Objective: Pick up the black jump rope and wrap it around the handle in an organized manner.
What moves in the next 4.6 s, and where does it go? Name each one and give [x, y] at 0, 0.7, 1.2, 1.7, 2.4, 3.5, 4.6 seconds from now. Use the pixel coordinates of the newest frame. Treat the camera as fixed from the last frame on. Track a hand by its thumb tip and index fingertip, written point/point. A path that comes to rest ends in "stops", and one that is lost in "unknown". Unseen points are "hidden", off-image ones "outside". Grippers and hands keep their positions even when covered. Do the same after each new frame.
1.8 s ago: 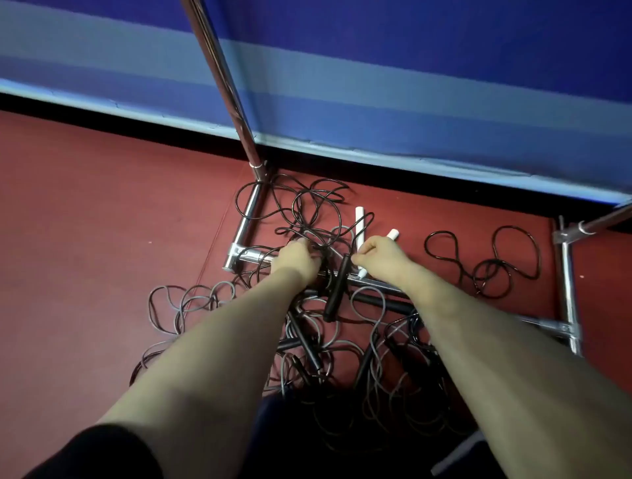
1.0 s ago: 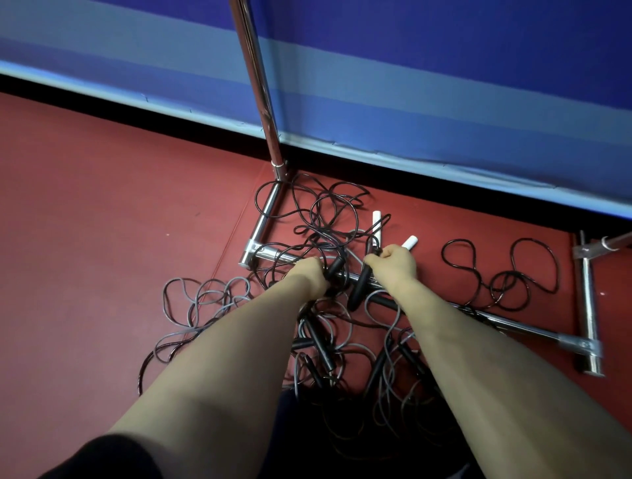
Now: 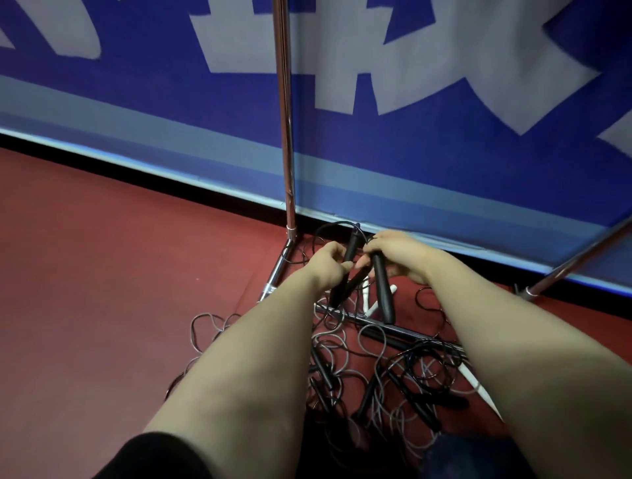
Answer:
black jump rope: [375, 279] [391, 263] [446, 284] [527, 161] [497, 245] [488, 285] [460, 287]
left hand: [352, 264]/[348, 260] [369, 239]/[374, 235] [365, 286]/[351, 287] [370, 294]/[358, 306] [423, 190]/[418, 198] [445, 215]/[433, 215] [380, 261]/[366, 259]
right hand: [365, 250]/[363, 251] [397, 226]/[394, 225] [415, 241]/[413, 247] outside [459, 168]/[436, 195] [424, 244]/[417, 245] [395, 244]/[399, 259]

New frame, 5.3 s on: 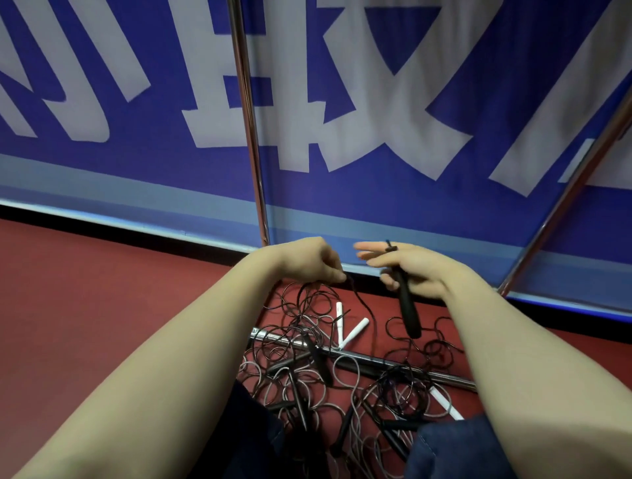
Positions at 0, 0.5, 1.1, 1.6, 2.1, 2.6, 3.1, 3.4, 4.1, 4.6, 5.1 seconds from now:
black jump rope: [403, 296] [401, 240] [394, 282] [406, 241] [402, 259] [399, 217] [428, 273] [401, 247] [420, 244] [392, 291] [393, 250]
left hand: [345, 276]/[339, 280] [339, 289]/[331, 297] [348, 232]/[343, 237] [314, 305]/[318, 305] [311, 182]/[324, 175] [336, 251]/[336, 253] [274, 185]/[272, 187] [343, 193]/[344, 189] [338, 267]/[334, 277] [346, 206]/[349, 218] [388, 186]/[384, 229]
right hand: [369, 265]/[355, 254] [424, 173]/[413, 184] [350, 248]/[337, 241] [424, 178]/[421, 188] [383, 207]/[378, 195] [406, 132]/[390, 155] [393, 223]/[398, 227] [358, 195]/[349, 197] [402, 190]/[399, 189] [363, 260]/[345, 261] [381, 201]/[378, 194]

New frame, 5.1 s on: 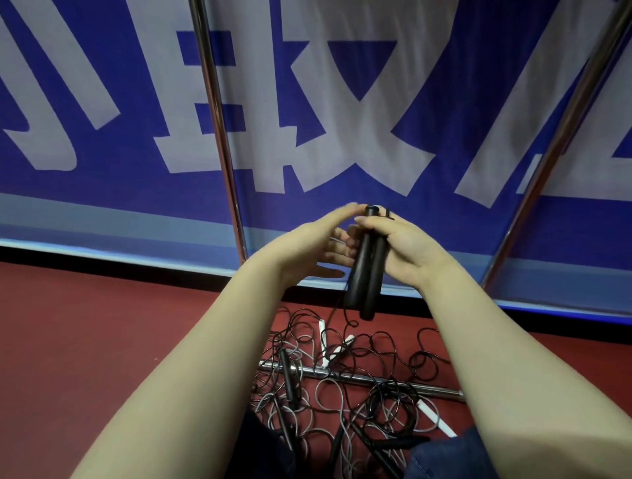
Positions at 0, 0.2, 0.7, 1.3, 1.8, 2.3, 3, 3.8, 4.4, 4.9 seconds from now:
black jump rope: [367, 267] [364, 245] [338, 248] [333, 235] [330, 239] [338, 239] [404, 209] [345, 244] [347, 261] [355, 253]
left hand: [358, 205]/[358, 246] [388, 264]/[372, 270] [343, 273]/[328, 267] [304, 188]/[318, 230] [309, 189]/[305, 225] [324, 183]/[327, 226] [374, 264]/[360, 323] [338, 255]/[330, 284] [318, 271]/[305, 279] [329, 255]/[330, 263]
right hand: [353, 220]/[350, 213] [378, 181]/[369, 204] [394, 204]/[389, 211] [355, 242]/[359, 233] [347, 249]/[353, 238] [332, 251]/[345, 242] [365, 177]/[399, 203] [319, 265]/[350, 253] [328, 290]/[352, 277] [330, 277]/[346, 272]

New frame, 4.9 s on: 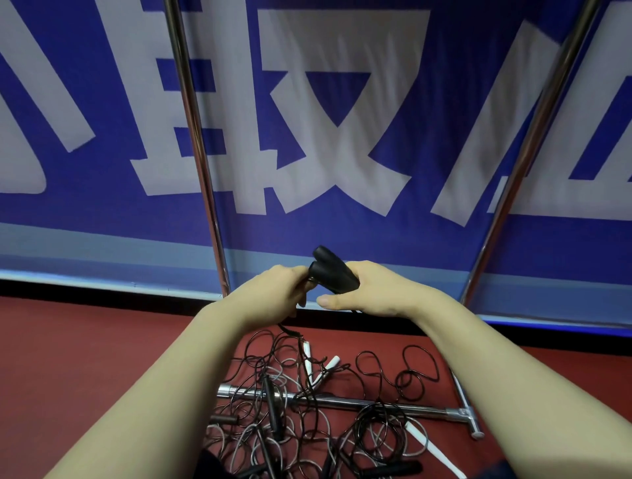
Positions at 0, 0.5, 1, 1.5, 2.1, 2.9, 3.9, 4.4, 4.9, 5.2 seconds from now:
black jump rope: [337, 275] [344, 254] [327, 271] [328, 266] [335, 263] [339, 286] [350, 286] [372, 238] [378, 222] [361, 229]
left hand: [311, 278]/[312, 286] [312, 284]/[326, 289] [320, 223]/[326, 277] [314, 228]/[302, 260] [315, 252]/[332, 295] [333, 293]/[318, 301] [322, 280]/[328, 291] [362, 309]/[370, 302] [355, 276]/[357, 283] [341, 211]/[363, 254]
right hand: [312, 301]/[329, 294] [351, 263]/[357, 250] [345, 273]/[339, 251] [337, 279]/[344, 271] [349, 273]/[354, 265] [366, 298]/[366, 290] [360, 304]/[368, 296] [390, 255]/[393, 242] [386, 248]/[387, 236] [361, 249]/[373, 237]

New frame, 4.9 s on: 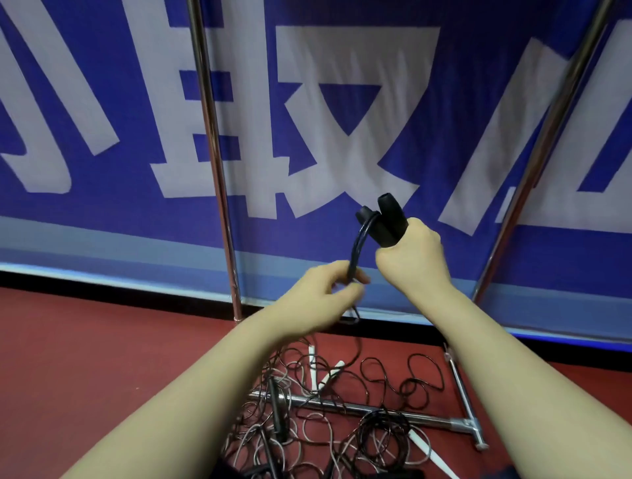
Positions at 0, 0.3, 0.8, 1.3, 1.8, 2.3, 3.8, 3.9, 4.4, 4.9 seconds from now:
black jump rope: [385, 228] [368, 234] [363, 241] [373, 238] [330, 342] [357, 311] [372, 248] [372, 250] [340, 343] [368, 312]
left hand: [361, 279]/[363, 287] [350, 216]/[370, 258] [355, 246]/[356, 266] [348, 258]/[339, 286] [311, 313]/[321, 309] [328, 303]/[330, 299] [337, 247]/[332, 268] [339, 249]/[340, 270] [342, 303]/[346, 306] [358, 315]/[335, 304]
right hand: [392, 253]/[394, 242] [368, 253]/[380, 242] [364, 253]/[385, 244] [371, 271]/[380, 260] [353, 354]/[348, 352] [374, 327]/[376, 319] [368, 291]/[387, 268] [371, 301]/[387, 272] [380, 384]/[377, 357] [383, 333]/[387, 324]

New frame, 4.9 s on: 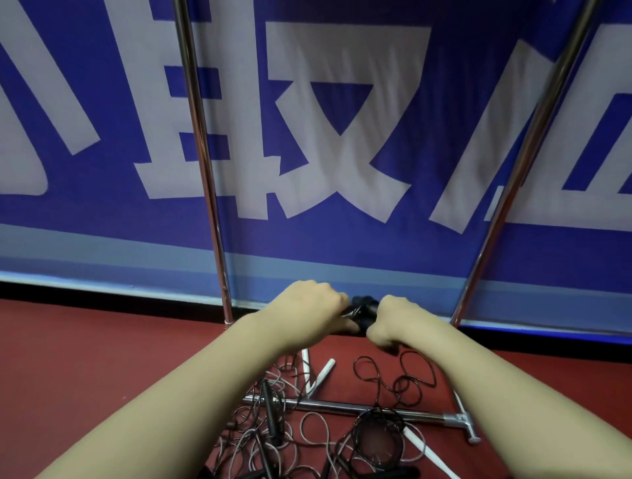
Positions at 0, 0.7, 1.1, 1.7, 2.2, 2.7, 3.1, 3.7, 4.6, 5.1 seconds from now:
black jump rope: [364, 313] [372, 273] [370, 279] [369, 275] [367, 265] [357, 259] [336, 250] [330, 235] [334, 221] [332, 230]
left hand: [355, 316]/[331, 306] [314, 302]/[337, 291] [310, 298]/[336, 278] [321, 291]/[340, 278] [349, 252]/[346, 269] [353, 245]/[356, 250] [339, 225]/[323, 243] [337, 212]/[311, 243] [315, 227]/[320, 225] [347, 211]/[335, 238]
right hand: [379, 334]/[383, 324] [364, 307]/[374, 297] [363, 238]/[361, 288] [372, 244]/[364, 281] [365, 223]/[355, 271] [348, 296]/[352, 275] [317, 278]/[331, 286] [336, 256]/[350, 250] [330, 268]/[342, 254] [332, 295]/[347, 266]

